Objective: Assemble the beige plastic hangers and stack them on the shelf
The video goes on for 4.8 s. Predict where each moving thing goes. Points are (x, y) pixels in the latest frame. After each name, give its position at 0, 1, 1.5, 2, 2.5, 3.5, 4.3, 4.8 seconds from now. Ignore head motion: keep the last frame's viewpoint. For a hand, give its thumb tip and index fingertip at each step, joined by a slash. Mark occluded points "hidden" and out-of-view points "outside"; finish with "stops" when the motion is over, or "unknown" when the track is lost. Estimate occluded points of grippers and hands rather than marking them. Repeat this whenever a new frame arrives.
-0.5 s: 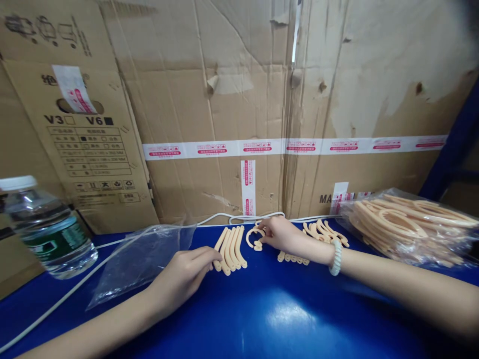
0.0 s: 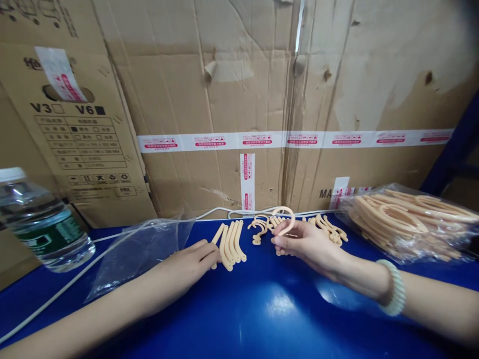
beige plastic hanger arm: (216, 241) (257, 250) (229, 279) (231, 287) (231, 282) (232, 273) (236, 261) (226, 255)
beige plastic hanger hook: (284, 220) (295, 250) (290, 261) (284, 250) (285, 254) (286, 253) (283, 249) (273, 239)
left hand: (206, 261)/(219, 269) (269, 280)/(255, 246) (265, 284)/(252, 286) (268, 284)/(257, 292) (270, 293)/(254, 290) (273, 290)/(255, 286) (277, 282)/(267, 274) (267, 265)/(263, 258)
right hand: (271, 241)/(276, 236) (281, 267)/(281, 262) (278, 280)/(276, 277) (276, 278)/(276, 279) (275, 279)/(279, 283) (272, 276)/(284, 282) (275, 273)/(275, 281) (285, 243)/(279, 239)

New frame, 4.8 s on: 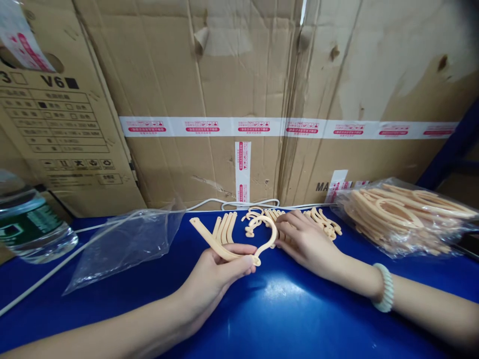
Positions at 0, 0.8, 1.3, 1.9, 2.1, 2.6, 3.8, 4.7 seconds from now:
beige plastic hanger arm: (217, 247) (216, 246) (217, 247) (227, 249) (229, 248) (230, 251) (224, 277) (233, 280)
beige plastic hanger hook: (266, 232) (247, 228) (247, 231) (249, 244) (251, 245) (251, 249) (262, 240) (256, 247)
beige plastic hanger arm: (271, 218) (292, 217) (276, 214) (283, 237) (282, 239) (286, 241) (300, 273) (292, 275)
left hand: (258, 259)/(255, 252) (253, 257)/(249, 249) (259, 263)/(252, 255) (263, 277)/(249, 262) (265, 281)/(249, 263) (268, 280)/(250, 265) (208, 266)/(203, 265) (198, 285)/(221, 277)
right hand: (278, 236)/(272, 232) (301, 214)/(293, 213) (284, 235)/(282, 219) (270, 262)/(266, 244) (270, 266)/(263, 245) (270, 269)/(272, 259) (326, 263)/(325, 260) (324, 275)/(314, 278)

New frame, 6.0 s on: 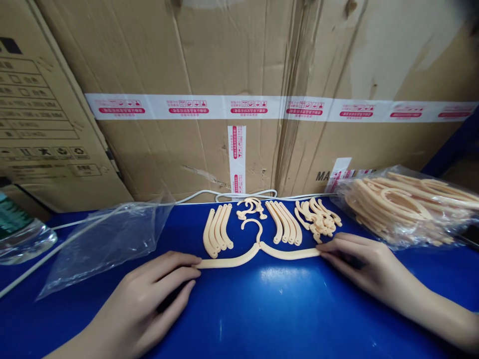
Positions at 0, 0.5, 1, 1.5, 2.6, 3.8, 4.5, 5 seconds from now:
beige plastic hanger arm: (228, 262) (228, 264) (229, 263) (245, 260) stops
beige plastic hanger arm: (207, 233) (207, 233) (207, 233) (207, 233) (206, 234) (233, 230) (222, 270) (220, 285)
beige plastic hanger hook: hidden hidden hidden (253, 203) (251, 204) (278, 241) (282, 251) (272, 248)
left hand: (187, 286)/(206, 274) (186, 285)/(203, 277) (187, 281)/(200, 267) (177, 265)/(184, 247) (204, 242)/(208, 246) (228, 246)/(245, 249) (245, 278)/(233, 277) (243, 280)/(236, 297)
right hand: (325, 257)/(318, 256) (326, 256)/(319, 254) (327, 261)/(325, 266) (332, 258)/(323, 259) (259, 208)/(253, 212) (288, 235)/(274, 232) (271, 269)/(270, 272) (268, 273)/(269, 271)

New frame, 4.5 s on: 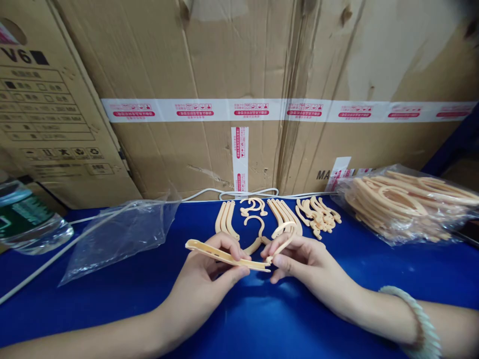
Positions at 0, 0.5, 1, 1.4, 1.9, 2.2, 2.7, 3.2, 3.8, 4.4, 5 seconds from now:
beige plastic hanger arm: (227, 258) (225, 271) (232, 276) (230, 260) (224, 260) (219, 251) (212, 248) (210, 256) (215, 257) (219, 264) (204, 235)
beige plastic hanger hook: (282, 240) (273, 238) (280, 241) (278, 245) (267, 247) (244, 237) (249, 230) (246, 250) (246, 252) (251, 267) (243, 220)
beige plastic hanger arm: (277, 214) (277, 214) (277, 214) (277, 214) (277, 214) (280, 218) (281, 209) (262, 217) (283, 231) (286, 245) (300, 241)
left hand: (248, 266)/(237, 265) (247, 268)/(240, 282) (251, 273)/(244, 288) (256, 272)/(242, 270) (264, 280)/(252, 273) (259, 269)/(250, 265) (256, 263)/(250, 258) (255, 266)/(253, 263) (259, 276)/(258, 273) (263, 292)/(262, 284) (247, 247)/(241, 246)
right hand: (272, 258)/(272, 261) (270, 261)/(270, 261) (270, 264)/(277, 265) (268, 269)/(275, 270) (263, 275)/(266, 271) (276, 229)/(276, 227) (285, 208)/(282, 211) (281, 233)/(276, 217) (270, 259)/(268, 246) (268, 278)/(270, 270) (276, 251)/(283, 245)

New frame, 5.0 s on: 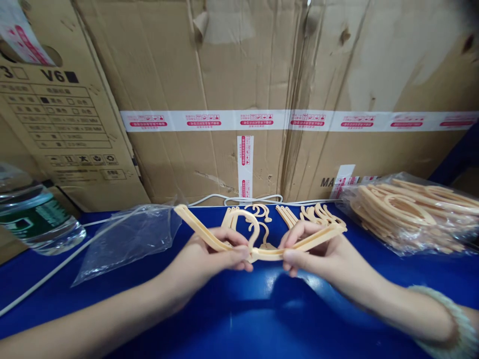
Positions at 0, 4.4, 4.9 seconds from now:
beige plastic hanger arm: (211, 239) (234, 270) (234, 270)
beige plastic hanger hook: (249, 225) (268, 233) (268, 233)
beige plastic hanger arm: (305, 246) (301, 268) (301, 268)

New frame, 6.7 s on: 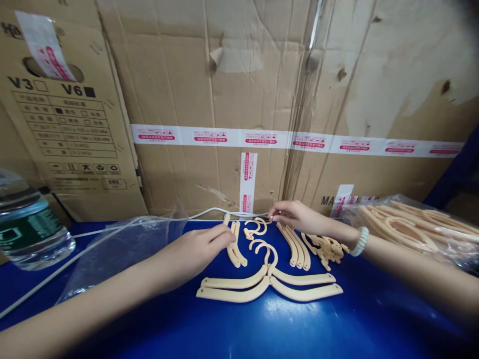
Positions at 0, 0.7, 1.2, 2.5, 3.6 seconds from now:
beige plastic hanger arm: (225, 228) (230, 239) (222, 276) (225, 301) (226, 306)
beige plastic hanger hook: (265, 220) (272, 221) (296, 272) (286, 272) (285, 282)
left hand: (222, 247)/(235, 248) (245, 256)/(237, 228) (267, 304)/(249, 298) (271, 319)/(256, 327) (274, 330)/(258, 339)
right hand: (272, 218)/(270, 221) (281, 242)/(281, 239) (284, 300)/(284, 292) (283, 308)/(279, 302) (274, 312)/(283, 313)

